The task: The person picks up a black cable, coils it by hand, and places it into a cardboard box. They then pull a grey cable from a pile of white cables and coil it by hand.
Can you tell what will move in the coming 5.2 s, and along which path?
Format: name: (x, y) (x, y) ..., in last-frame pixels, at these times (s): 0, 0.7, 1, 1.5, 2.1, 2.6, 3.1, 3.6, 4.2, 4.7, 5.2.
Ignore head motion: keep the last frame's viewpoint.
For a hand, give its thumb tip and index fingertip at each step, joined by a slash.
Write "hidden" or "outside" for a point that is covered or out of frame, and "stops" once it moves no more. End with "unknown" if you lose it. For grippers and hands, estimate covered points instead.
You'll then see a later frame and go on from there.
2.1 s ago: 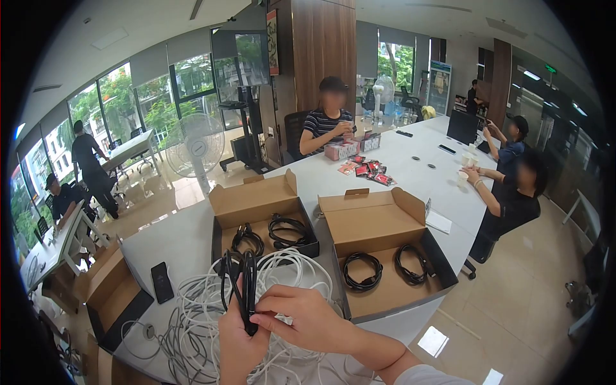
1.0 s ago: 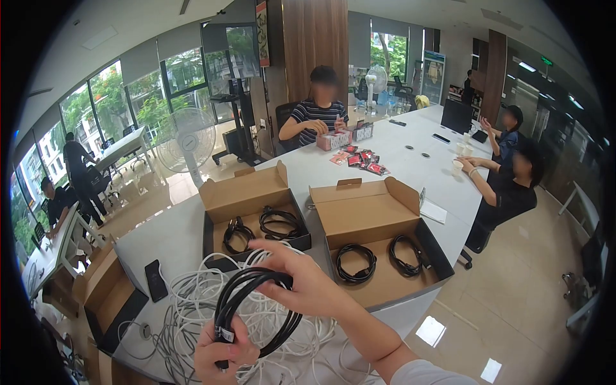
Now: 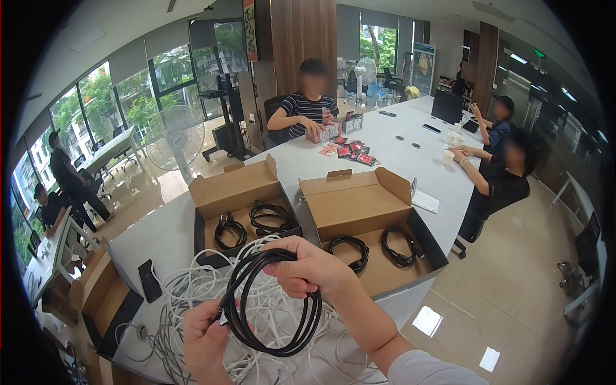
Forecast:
black cable: (272, 302) (259, 320) (259, 305) (265, 302) (262, 306) (231, 300) (233, 288) (226, 285) (219, 281) (215, 282) (223, 280)
left hand: (220, 325)/(227, 300) (291, 344)/(270, 312) (267, 331)/(271, 307) (218, 318)/(267, 339) (227, 340)/(230, 355) (182, 313)/(192, 328) (196, 292)/(204, 304) (198, 292)/(206, 300) (188, 287)/(196, 297) (184, 288)/(193, 296) (224, 290)/(232, 298)
right hand: (268, 270)/(262, 269) (231, 288)/(226, 289) (246, 270)/(237, 263) (257, 265)/(246, 254) (263, 283)/(251, 273) (262, 269)/(245, 273) (264, 247)/(248, 252) (253, 270)/(236, 242) (258, 267)/(235, 236) (247, 268)/(248, 258) (245, 280)/(243, 260)

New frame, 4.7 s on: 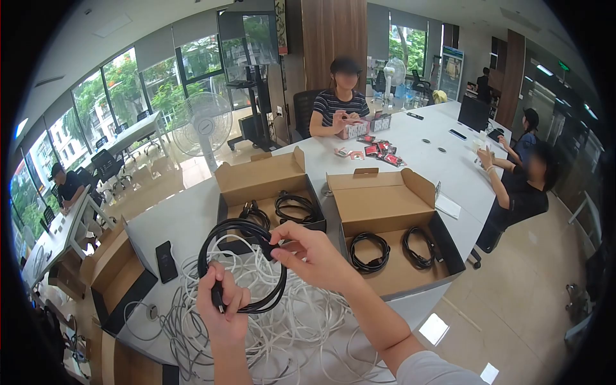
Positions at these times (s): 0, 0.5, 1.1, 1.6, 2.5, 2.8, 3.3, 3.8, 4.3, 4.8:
black cable: (242, 266) (249, 264) (251, 283) (241, 281) (243, 273) (267, 271) (254, 280) (252, 282) (255, 281) (260, 278)
left hand: (208, 269)/(217, 278) (250, 274)/(258, 283) (226, 290)/(235, 300) (194, 281)/(201, 292) (219, 286)/(227, 290) (291, 302)/(293, 301) (243, 324)/(271, 313) (225, 313)/(234, 283) (210, 296)/(223, 275) (227, 286)/(236, 283)
right hand: (276, 253)/(277, 244) (270, 267)/(271, 246) (285, 240)/(278, 225) (269, 262)/(252, 227) (282, 248)/(255, 235) (285, 227)/(262, 224) (286, 232)/(272, 273) (295, 229)/(287, 286) (288, 279)/(283, 287) (282, 311)/(272, 291)

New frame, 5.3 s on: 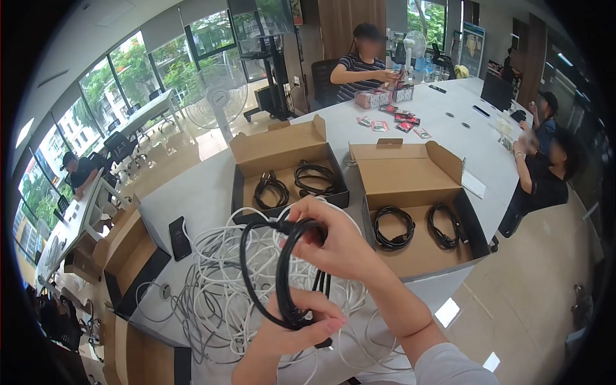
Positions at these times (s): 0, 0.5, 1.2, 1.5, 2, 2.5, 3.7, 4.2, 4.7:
black cable: (286, 272) (267, 272) (270, 267) (267, 271) (289, 256) (285, 251) (308, 295) (305, 297) (310, 288)
left hand: (333, 325)/(338, 318) (261, 307)/(274, 305) (249, 289)/(260, 294) (250, 293)/(260, 296) (244, 265)/(251, 235) (217, 246)/(251, 256) (278, 278)/(299, 293) (249, 292)/(273, 286) (237, 284)/(269, 289)
right hand: (287, 246)/(298, 225) (278, 260)/(279, 241) (284, 266)/(289, 229) (295, 254)/(288, 217) (306, 250)/(297, 228) (314, 231)/(296, 213) (331, 282)/(318, 263) (317, 301)/(316, 287) (335, 275)/(317, 262)

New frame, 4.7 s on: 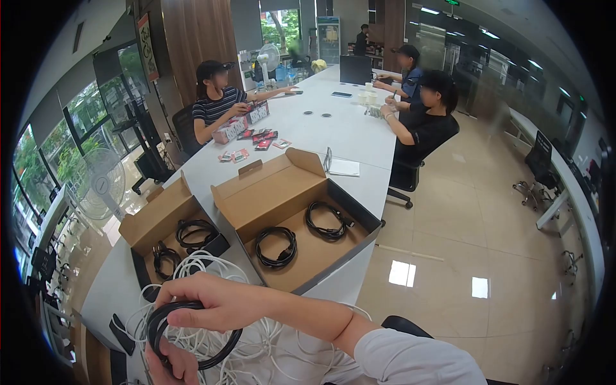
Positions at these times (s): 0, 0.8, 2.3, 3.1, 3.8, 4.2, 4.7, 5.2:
black cable: (194, 334) (307, 220) (313, 245) stops
tangle of white cables: (207, 322) (207, 322) (207, 322) (207, 322) (198, 345) (175, 352) (137, 355) (186, 339)
left hand: (141, 348)/(161, 345) (144, 366)/(128, 325) (148, 365)/(137, 342) outside/(94, 375) unknown
right hand: (172, 321)/(167, 315) (304, 190)/(305, 188) (302, 199)/(302, 198) (203, 278)/(207, 265) (212, 347)/(189, 313) (169, 314)/(156, 303) (123, 279)/(117, 274) (248, 291)/(227, 256)

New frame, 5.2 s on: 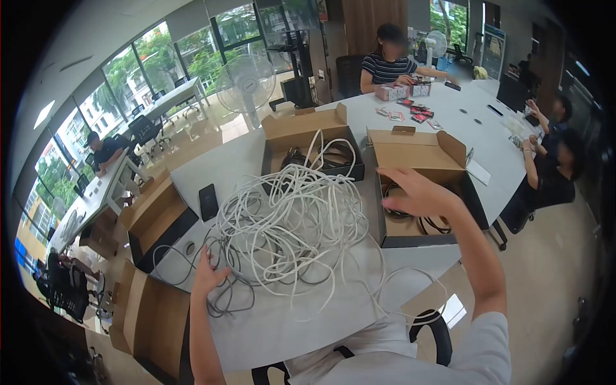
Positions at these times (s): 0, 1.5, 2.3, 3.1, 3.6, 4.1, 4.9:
grey cable: (223, 262) (155, 287) (135, 273) (266, 255) (271, 249) (242, 266) (258, 276)
left hand: (229, 273)/(207, 247) (96, 242)/(96, 243) (120, 200)/(129, 168) (194, 235)/(172, 218) (222, 220)/(227, 230) (201, 194)/(207, 200) (265, 209)/(256, 198)
right hand: (387, 206)/(383, 173) (346, 156)/(348, 148) (216, 227)/(225, 179) (334, 126)/(323, 136) (362, 165)/(359, 160) (321, 173)/(318, 171) (274, 184)/(276, 175)

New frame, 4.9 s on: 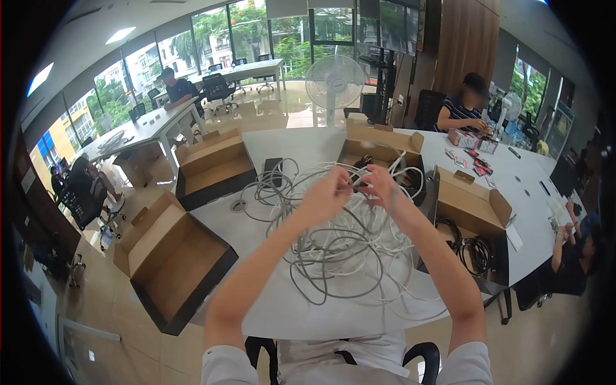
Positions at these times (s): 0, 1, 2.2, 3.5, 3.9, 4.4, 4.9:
grey cable: (327, 245) (313, 221) (345, 207) (329, 193) (317, 205) (317, 205) (318, 197)
left hand: (350, 193)/(345, 180) (316, 197)/(310, 177) (350, 213)/(357, 201) (220, 158)/(230, 152) (222, 157)/(232, 147) (222, 172)/(234, 161) (209, 176)/(220, 164)
right hand: (373, 173)/(370, 168) (420, 189)/(423, 176) (380, 175)/(377, 168) (476, 174)/(471, 162) (405, 199)/(409, 175) (369, 206)/(366, 198) (378, 200)/(378, 197)

